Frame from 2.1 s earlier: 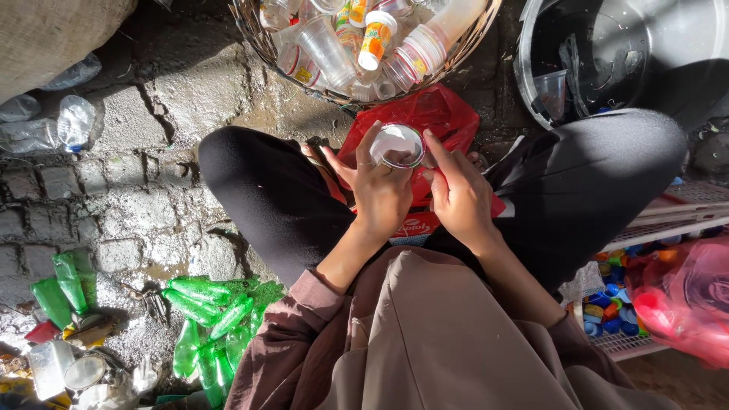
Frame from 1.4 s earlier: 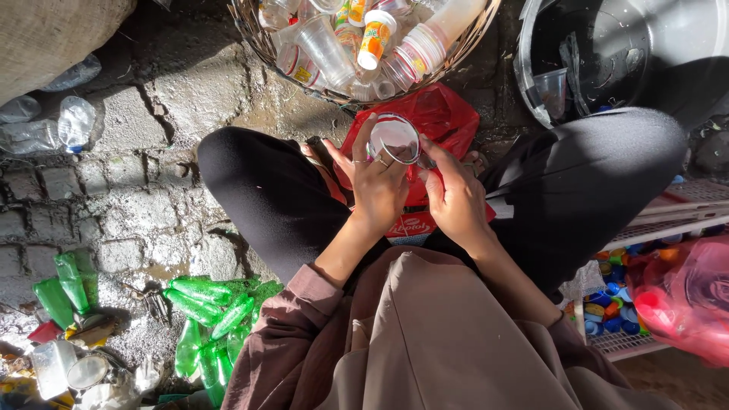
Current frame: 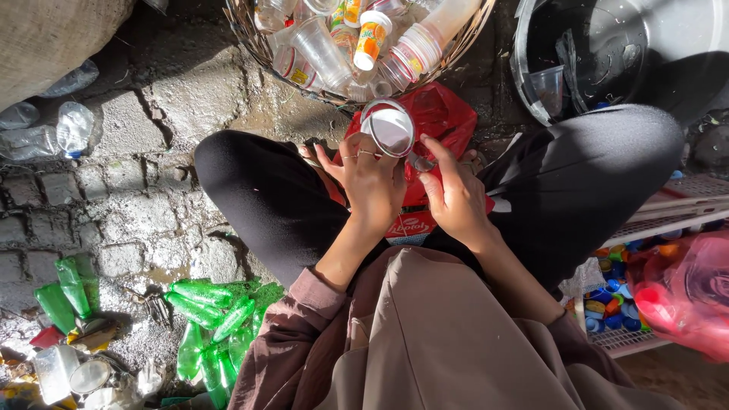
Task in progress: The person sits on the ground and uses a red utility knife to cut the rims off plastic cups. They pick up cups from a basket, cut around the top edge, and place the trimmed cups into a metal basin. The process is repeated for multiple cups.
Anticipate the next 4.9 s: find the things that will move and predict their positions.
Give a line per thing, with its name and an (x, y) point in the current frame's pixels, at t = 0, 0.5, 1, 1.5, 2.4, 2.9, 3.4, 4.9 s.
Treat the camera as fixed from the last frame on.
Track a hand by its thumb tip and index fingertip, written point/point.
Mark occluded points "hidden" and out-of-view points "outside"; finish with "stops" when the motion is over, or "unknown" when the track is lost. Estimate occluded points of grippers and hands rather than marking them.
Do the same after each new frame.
purple-printed plastic cup: (387, 128) (401, 151) (399, 165) (405, 165) (614, 28) (547, 21) stops
red utility knife: (448, 182) (459, 177) (437, 161) (449, 162) (556, 98) (411, 128) (397, 135) (407, 124)
white plastic cup rim: (387, 128) (401, 148) (402, 129) (421, 114) (416, 164) hidden hidden hidden
left hand: (398, 163)/(405, 152) (414, 168)/(419, 162) (405, 163)/(405, 160) (417, 175)/(414, 171) (390, 148)/(384, 137) (403, 137)/(417, 153) (388, 137)/(404, 134) (392, 120)/(408, 135)
right hand: (422, 175)/(424, 143) (430, 158)/(421, 125) (419, 158)/(412, 144) (426, 140)/(424, 133) (604, 46)/(586, 54) (424, 117)/(427, 113) (392, 146)/(402, 137) (397, 140)/(426, 134)

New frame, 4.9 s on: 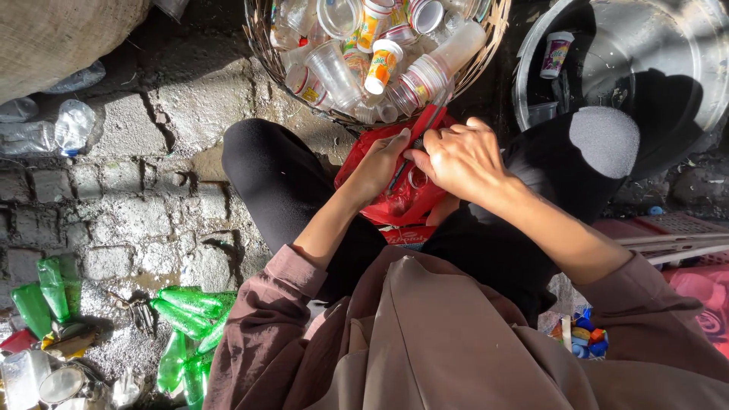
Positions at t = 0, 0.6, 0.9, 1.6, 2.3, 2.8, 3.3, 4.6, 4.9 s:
red utility knife: (419, 139) (405, 169) (431, 130) (424, 134) (430, 134) (416, 141) (415, 137) (426, 157) (430, 151)
left hand: (404, 134)/(419, 149) (407, 140)/(409, 161) (412, 133)/(434, 141) (408, 151)/(430, 167) (415, 161)/(437, 169) (399, 153)/(427, 152) (405, 172)/(420, 133) (391, 148)/(432, 160) (384, 147)/(435, 156)
right hand: (411, 152)/(437, 149) (415, 169)/(421, 143) (413, 162)/(440, 109) (420, 162)/(422, 126) (433, 163)/(431, 146) (414, 165)/(421, 144) (415, 164)/(419, 145) (414, 192)/(424, 160) (433, 167)/(438, 134)

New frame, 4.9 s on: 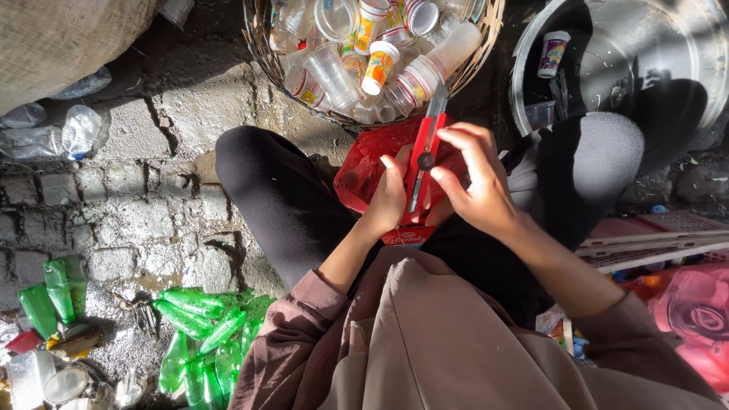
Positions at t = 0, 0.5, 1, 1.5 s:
left hand: (379, 152)/(432, 158) (392, 165)/(434, 152) (401, 166)/(441, 157) (404, 173)/(440, 153)
right hand: (429, 170)/(433, 137) (430, 163)/(422, 145) (437, 165)/(422, 162) (443, 173)/(424, 155)

